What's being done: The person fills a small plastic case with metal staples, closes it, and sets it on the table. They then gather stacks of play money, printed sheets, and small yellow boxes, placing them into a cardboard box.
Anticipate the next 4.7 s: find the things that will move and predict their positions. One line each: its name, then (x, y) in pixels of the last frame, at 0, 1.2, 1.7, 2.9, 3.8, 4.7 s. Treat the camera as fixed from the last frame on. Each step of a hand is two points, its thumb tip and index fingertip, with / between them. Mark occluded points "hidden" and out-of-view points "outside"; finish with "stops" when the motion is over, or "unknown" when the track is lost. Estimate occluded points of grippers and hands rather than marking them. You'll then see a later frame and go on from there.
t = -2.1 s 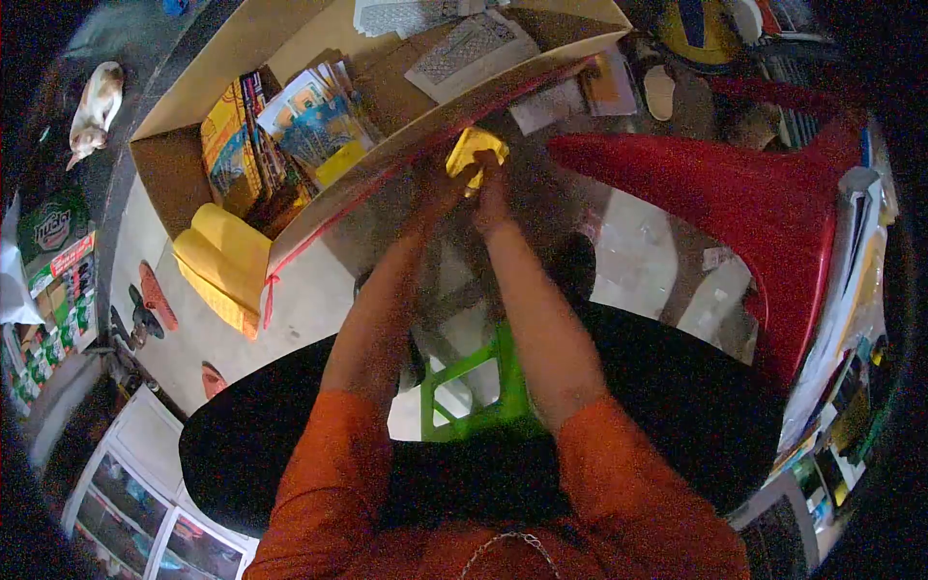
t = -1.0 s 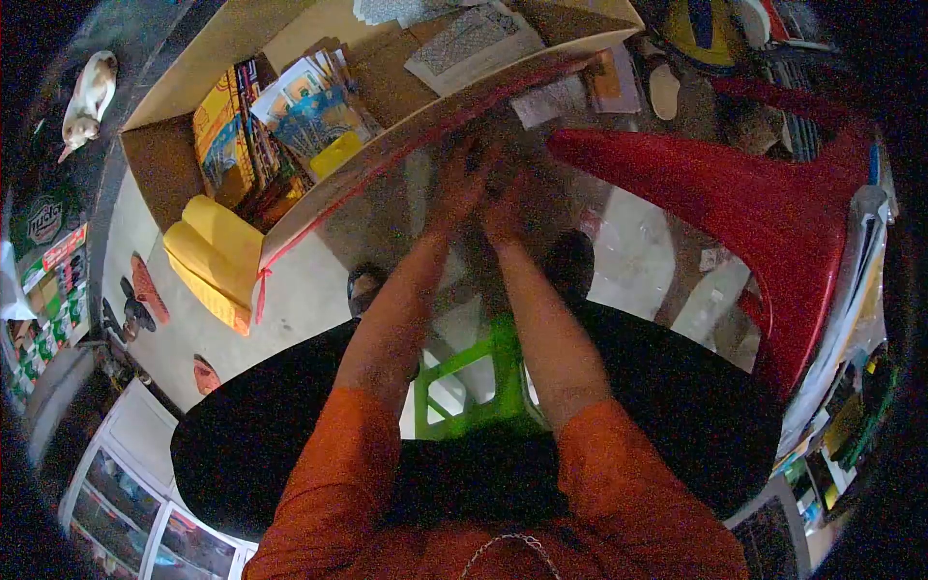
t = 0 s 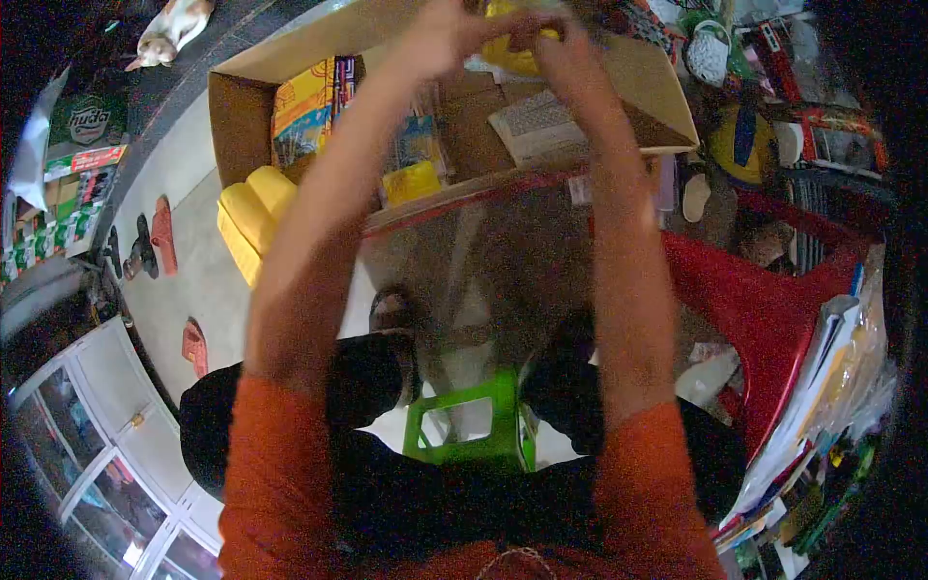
small gold-yellow box: (515, 43) (475, 150) stops
white patterned printed sheet: (536, 125) (536, 125) (545, 126) (541, 123) (516, 97) (396, 119)
left hand: (528, 23)/outside (501, 134)/(489, 124) (520, 131)/(517, 124) (523, 112)/(511, 92) (483, 84)/(485, 69) (420, 53)/(423, 40)
right hand: (518, 35)/(521, 12) (546, 98)/(551, 88) (558, 125)/(539, 94) (556, 125)/(549, 112) (558, 57)/(579, 57) (586, 51)/(567, 56)

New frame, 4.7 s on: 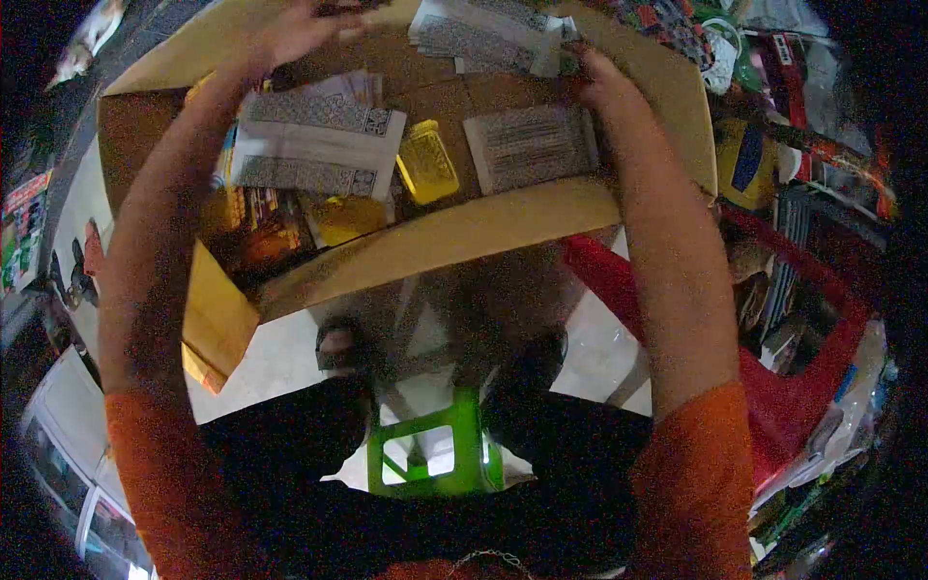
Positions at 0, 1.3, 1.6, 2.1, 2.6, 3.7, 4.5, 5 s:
stack of printed sheets: (490, 36) (505, 40) (503, 34) (487, 30) (511, 50) (547, 142) stops
small clear plastic bag: hidden hidden hidden hidden hidden hidden outside (715, 566)
left hand: (359, 39)/(365, 20) (475, 60)/(474, 72) (484, 79)/(480, 88) (443, 48)/(442, 38) outside/(497, 11) (579, 80)/(585, 55) outside/(734, 558) outside/(707, 558)
right hand: (586, 43)/(557, 45) (556, 37)/(541, 43) (522, 42)/(518, 48) (514, 28)/(506, 38) (539, 29)/(518, 41) (644, 45)/(654, 51) outside (699, 571)/(715, 568)

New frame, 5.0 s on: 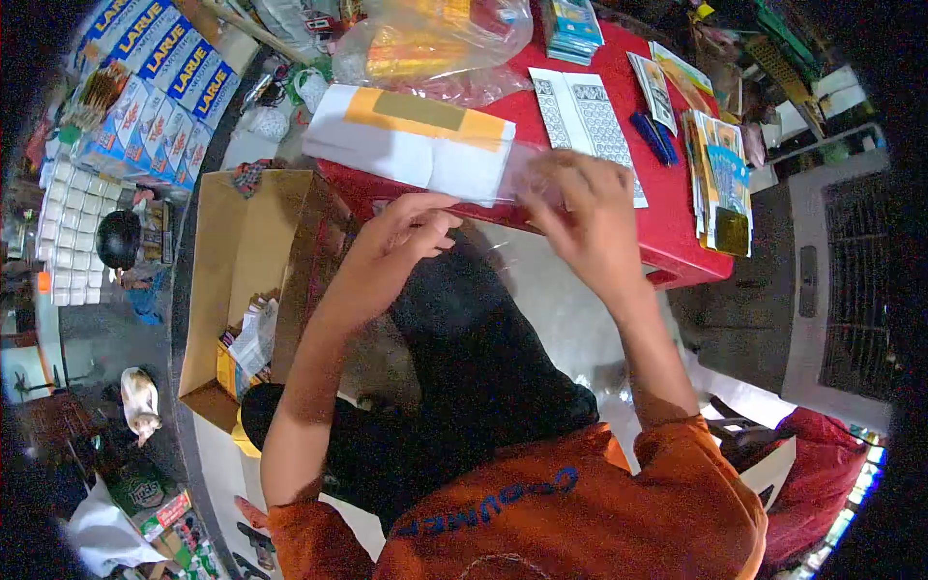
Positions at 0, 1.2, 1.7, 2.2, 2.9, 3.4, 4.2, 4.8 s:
white patterned printed sheet: (586, 133) (279, 177) (196, 328) (277, 328) (254, 304) (292, 209) (312, 239) (312, 239)
small clear plastic bag: (529, 174) hidden hidden hidden hidden hidden hidden (483, 188)
left hand: (443, 221)/(451, 205) (229, 247)/(232, 206) (183, 345)/(189, 333) (250, 356)/(260, 349) (231, 317)/(239, 314) (258, 235)/(261, 225) (248, 198)/(249, 193) (336, 240)/(328, 202)
right hand: (539, 201)/(544, 170) (320, 246)/(295, 196) (188, 316)/(191, 306) (264, 322)/(264, 314) (239, 304)/(237, 288) (240, 271)/(235, 219) (247, 286)/(241, 252) (195, 350)/(181, 329)

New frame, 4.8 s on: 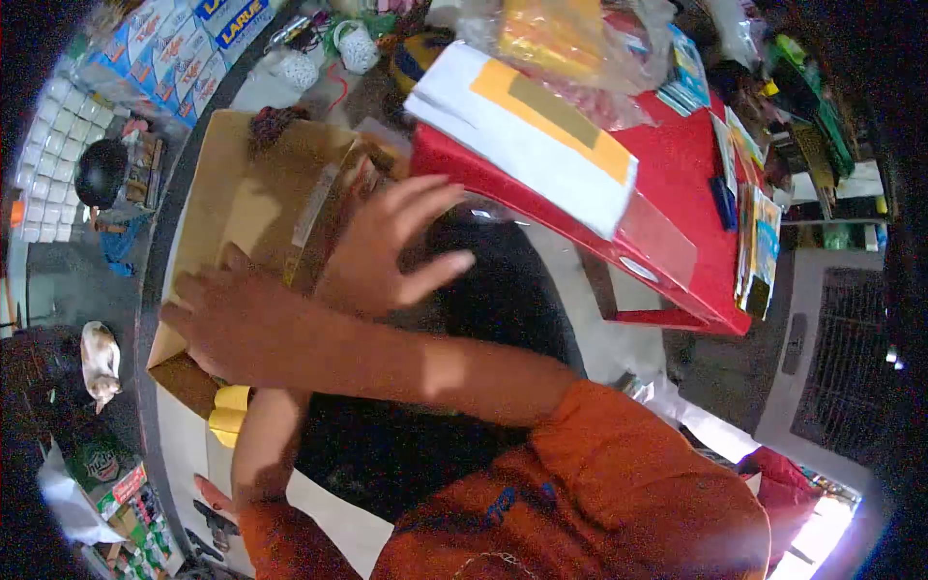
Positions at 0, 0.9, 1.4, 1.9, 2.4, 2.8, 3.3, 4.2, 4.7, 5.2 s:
small clear plastic bag: (652, 239) (669, 272) (591, 296) hidden hidden hidden hidden hidden hidden hidden
left hand: (449, 240)/(444, 189) (588, 265)/(588, 246) (553, 289)/(556, 263) (402, 317)/(401, 287) (351, 357)/(343, 323) (324, 324)/(320, 286) (355, 355)/(355, 328) (525, 544)/(487, 525) (390, 561)/(371, 521) outside
right hand: (206, 352)/(185, 319) (678, 312)/(684, 287) (609, 319)/(612, 290) (469, 341)/(458, 296) (364, 288)/(361, 267) (352, 272)/(352, 254) (373, 338)/(375, 320) (576, 499)/(566, 450) (594, 504)/(589, 458) (667, 215)/(639, 269)

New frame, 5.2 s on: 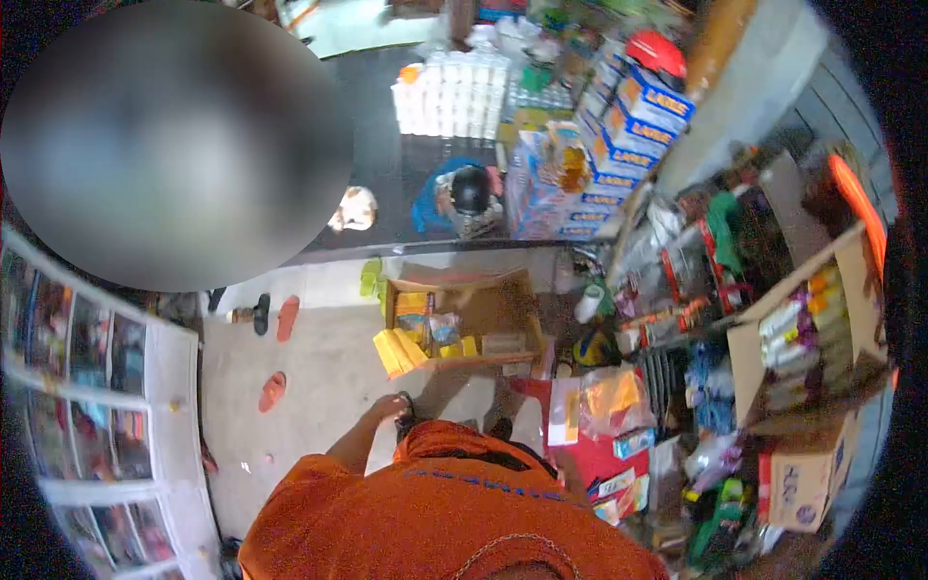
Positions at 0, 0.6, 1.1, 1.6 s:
left hand: (405, 408)/(407, 402) (349, 490)/(357, 493) (278, 494)/(286, 490) (344, 521)/(351, 513)
right hand: (559, 442)/(544, 442) (480, 362)/(469, 374) (264, 358)/(269, 370) (227, 386)/(234, 386)

